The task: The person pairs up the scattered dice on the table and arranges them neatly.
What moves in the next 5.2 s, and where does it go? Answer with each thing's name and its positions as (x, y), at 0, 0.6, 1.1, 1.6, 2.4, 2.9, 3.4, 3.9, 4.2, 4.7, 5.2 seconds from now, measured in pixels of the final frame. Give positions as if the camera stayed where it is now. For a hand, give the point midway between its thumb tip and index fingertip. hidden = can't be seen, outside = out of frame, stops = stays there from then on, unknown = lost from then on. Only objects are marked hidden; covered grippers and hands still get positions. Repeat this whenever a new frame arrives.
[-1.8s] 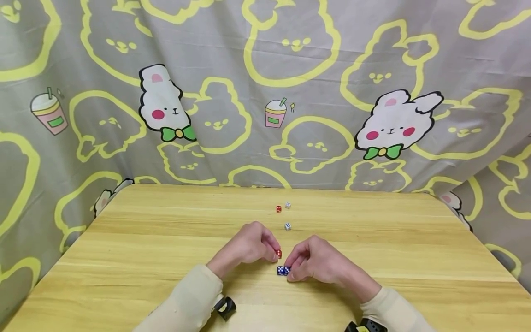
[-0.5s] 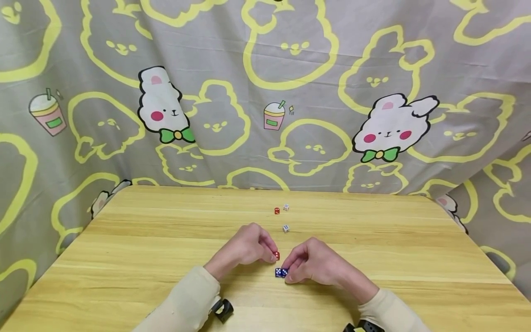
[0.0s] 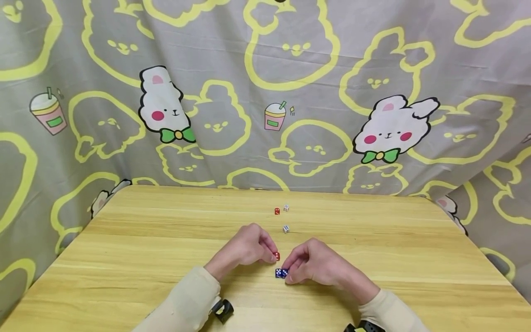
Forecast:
right hand: (285, 280) (292, 266) (295, 243) (288, 211) (278, 201) (276, 198) (278, 197) (278, 207) (276, 212) stops

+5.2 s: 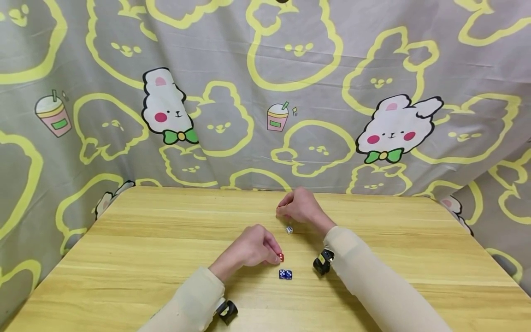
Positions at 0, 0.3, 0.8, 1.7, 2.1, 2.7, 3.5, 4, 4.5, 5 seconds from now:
red die: (278, 210) (281, 208) (285, 212) (292, 226) (292, 241) (290, 251) (288, 257) stops
right hand: (278, 212) (280, 211) (285, 214) (292, 232) (293, 246) (291, 256) (289, 264) stops

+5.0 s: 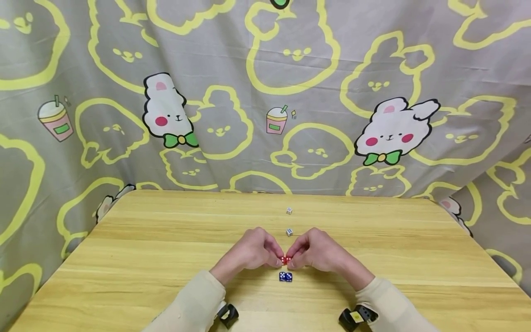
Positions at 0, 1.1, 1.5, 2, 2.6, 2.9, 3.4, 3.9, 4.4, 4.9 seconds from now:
white die: (290, 232) (290, 232) (290, 232) (290, 232) (290, 231) (289, 231) (288, 231) (287, 234) (283, 240) (280, 243)
left hand: (281, 266) (277, 255) (284, 239) (287, 233) (290, 235) (290, 236) (290, 236) (288, 240) (284, 245) (281, 249)

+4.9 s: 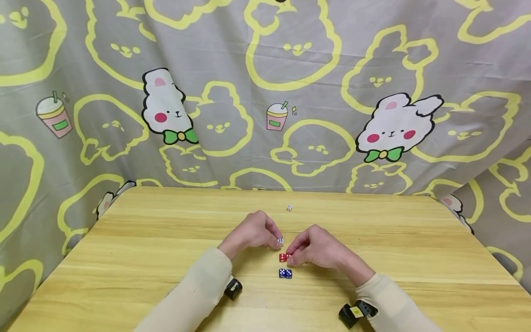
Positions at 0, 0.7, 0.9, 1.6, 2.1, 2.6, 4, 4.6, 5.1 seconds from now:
right hand: (287, 262) (289, 262) (289, 262) (289, 263) (290, 263) (289, 261) (293, 213) stops

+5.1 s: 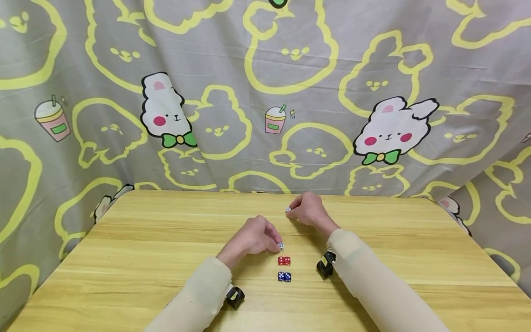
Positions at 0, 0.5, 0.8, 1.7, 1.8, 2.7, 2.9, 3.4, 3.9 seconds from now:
white die: (288, 210) (289, 210) (288, 211) (292, 217) (293, 219) (291, 242) (289, 245) stops
right hand: (289, 214) (290, 213) (289, 214) (293, 220) (293, 223) (292, 248) (290, 250) stops

